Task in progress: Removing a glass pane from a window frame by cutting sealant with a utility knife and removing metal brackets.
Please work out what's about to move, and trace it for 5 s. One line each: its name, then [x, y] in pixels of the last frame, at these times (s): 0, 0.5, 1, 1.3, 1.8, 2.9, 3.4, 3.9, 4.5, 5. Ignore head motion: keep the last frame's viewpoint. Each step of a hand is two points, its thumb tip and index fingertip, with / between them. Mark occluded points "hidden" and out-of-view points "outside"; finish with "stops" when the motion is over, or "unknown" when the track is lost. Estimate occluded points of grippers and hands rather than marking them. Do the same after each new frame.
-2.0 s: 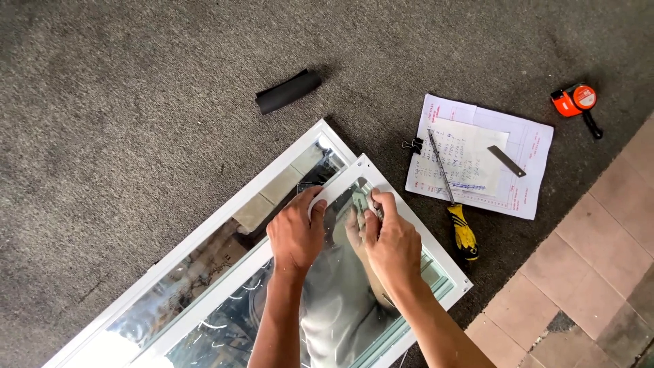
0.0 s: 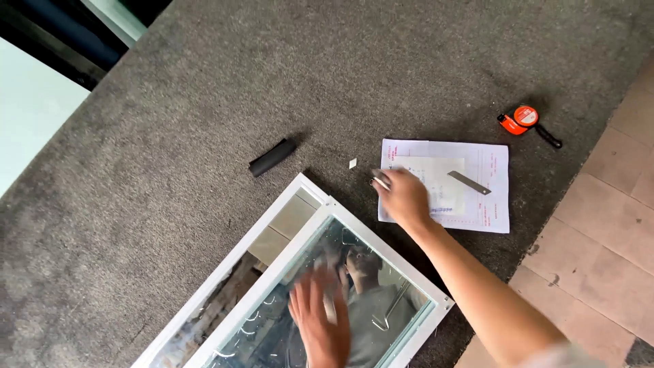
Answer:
metal utility knife: [381, 182] [374, 161] outside outside outside [626, 292] [541, 199] [510, 176] [484, 170] [480, 167]
right hand: [372, 185]/[373, 175] [368, 172]/[375, 173] outside/[529, 359] outside outside [635, 283]/outside [563, 203]/[575, 202] [518, 178]/[525, 172] [506, 163]/[508, 159] [500, 162]/[497, 157]

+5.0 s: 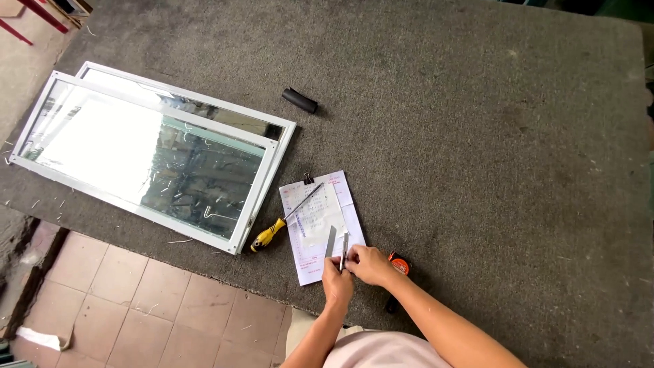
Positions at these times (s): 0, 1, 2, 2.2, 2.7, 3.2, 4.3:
metal utility knife: [343, 252] [344, 251] [330, 238] [302, 248] [301, 260] [303, 255] [335, 256]
long snap-off blade: [330, 241] [330, 241] [330, 241] [330, 241] [333, 247] [341, 224] [374, 220]
left hand: [343, 272]/[343, 264] [344, 267]/[344, 260] [325, 252]/[323, 239] [305, 261]/[304, 250] [303, 268]/[302, 269] [309, 268]/[306, 258] [333, 265]/[334, 268]
right hand: [348, 262]/[354, 260] [346, 257]/[353, 262] [361, 255]/[363, 252] [359, 255]/[361, 249] [339, 236]/[336, 232] [353, 230]/[352, 223] [385, 206]/[381, 214]

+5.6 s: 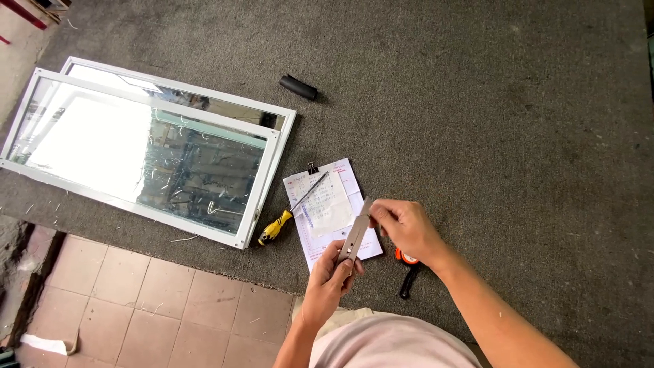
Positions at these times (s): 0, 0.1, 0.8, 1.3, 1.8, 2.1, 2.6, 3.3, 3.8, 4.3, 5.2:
metal utility knife: [352, 242] [345, 238] [292, 255] [286, 262] [305, 256] [315, 253] [318, 255] [323, 259] [304, 264] [275, 266] [322, 263]
long snap-off blade: [365, 209] [354, 204] [286, 210] [275, 217] [295, 211] [308, 209] [313, 210] [322, 211] [299, 219] [252, 225] [325, 212]
small knife screw: [343, 232] hidden hidden hidden [316, 246] [317, 247] hidden hidden hidden hidden hidden
left hand: [351, 259]/[358, 250] [346, 257]/[354, 247] [291, 267]/[296, 256] [276, 260]/[298, 247] [296, 256]/[308, 252] [307, 257]/[317, 259] [310, 258]/[321, 269] [315, 257]/[321, 264] [302, 258]/[301, 269] [276, 269]/[285, 257] [320, 252]/[329, 266]
right hand: [367, 213]/[361, 226] [356, 221]/[357, 237] [344, 233]/[348, 233] [338, 237]/[343, 239] [315, 245]/[321, 252] [317, 248]/[321, 251] [316, 251]/[320, 245] [322, 252]/[334, 258] [351, 235]/[354, 225] [360, 238]/[362, 235] [330, 259]/[331, 240]

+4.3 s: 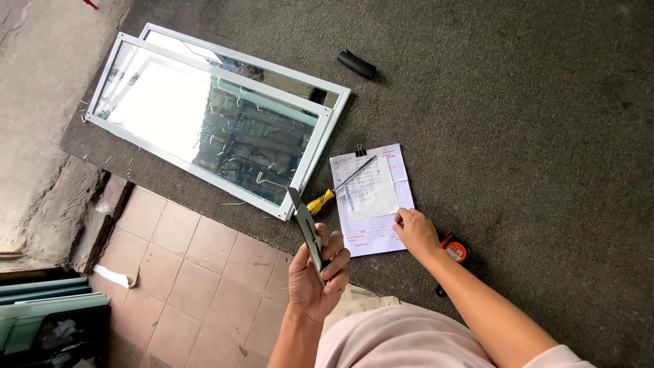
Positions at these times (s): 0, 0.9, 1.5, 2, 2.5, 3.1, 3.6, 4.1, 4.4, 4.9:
metal utility knife: [311, 239] [356, 244] [370, 219] [374, 222] [380, 237] [359, 216] [364, 216] [397, 228] [392, 228] [373, 241]
long snap-off blade: [294, 196] [368, 194] [375, 186] [379, 190] [416, 197] [430, 198] stops
left hand: [311, 242]/[321, 232] [356, 233]/[363, 248] [369, 217]/[376, 218] [364, 219]/[382, 225] [371, 228]/[384, 243] [350, 218]/[347, 214] [332, 206]/[337, 217] [358, 220]/[360, 241] [349, 232]/[353, 247] [343, 228]/[374, 225]
right hand: [396, 226]/[399, 223] [365, 241]/[368, 223] [394, 218]/[385, 203] [394, 217]/[386, 203] [423, 191]/[419, 195] [438, 215]/[434, 211] [418, 217]/[398, 218] [402, 237]/[404, 231] [418, 234]/[426, 225] [394, 255]/[389, 232]

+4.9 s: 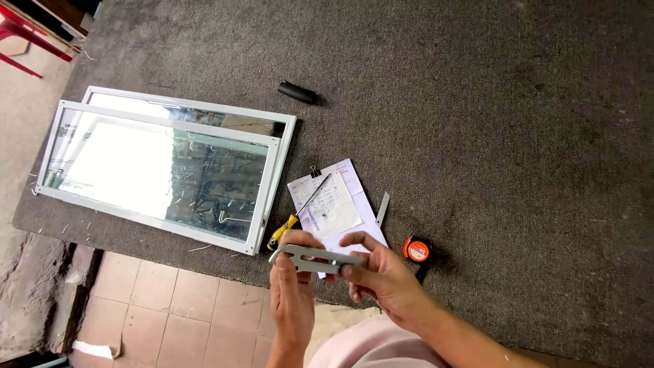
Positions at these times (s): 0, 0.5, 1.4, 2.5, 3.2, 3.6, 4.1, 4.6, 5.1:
metal utility knife: [320, 261] [300, 286] [336, 255] [312, 238] [320, 245] [347, 255] [373, 275] [378, 255] [361, 262]
long snap-off blade: [382, 209] [384, 215] hidden [403, 224] stops
short worn blade: hidden hidden hidden [356, 243] hidden hidden [438, 264] [434, 271] hidden
left hand: [282, 256]/[315, 246] [261, 253]/[291, 264] [309, 231]/[334, 241] [264, 230]/[287, 225] [294, 254]/[300, 247] [343, 278]/[344, 258] [362, 294]/[360, 276] [367, 260]/[368, 265] [359, 272]/[360, 270]
right hand: [345, 270]/[341, 247] [392, 206]/[384, 203] [357, 260]/[361, 257] [360, 245]/[368, 256] outside [487, 300]/[481, 305] [444, 284]/[443, 276] [442, 280]/[441, 276] [477, 306]/[474, 316]

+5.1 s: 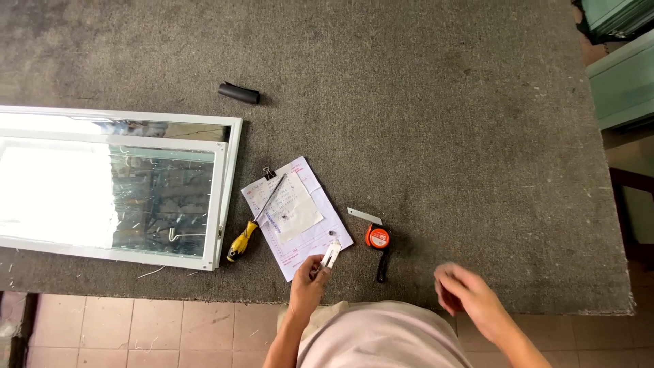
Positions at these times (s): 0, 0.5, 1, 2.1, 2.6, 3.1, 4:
metal utility knife: [328, 258] [323, 261] [300, 261] [339, 274] [346, 275] [344, 275] [270, 294]
long snap-off blade: [364, 216] [364, 216] [360, 212] [368, 226] [359, 222] [354, 218] [246, 252]
left hand: [327, 267]/[329, 265] [323, 268]/[322, 274] [302, 264]/[303, 272] [335, 274]/[339, 273] [345, 276]/[347, 273] [343, 276]/[343, 273] [259, 293]/[267, 282]
right hand: [441, 281]/[439, 290] [453, 324]/[456, 335] [372, 219]/[375, 214] [368, 207]/[372, 224] [358, 203]/[365, 222] [358, 199]/[362, 216] [328, 208]/[324, 209]

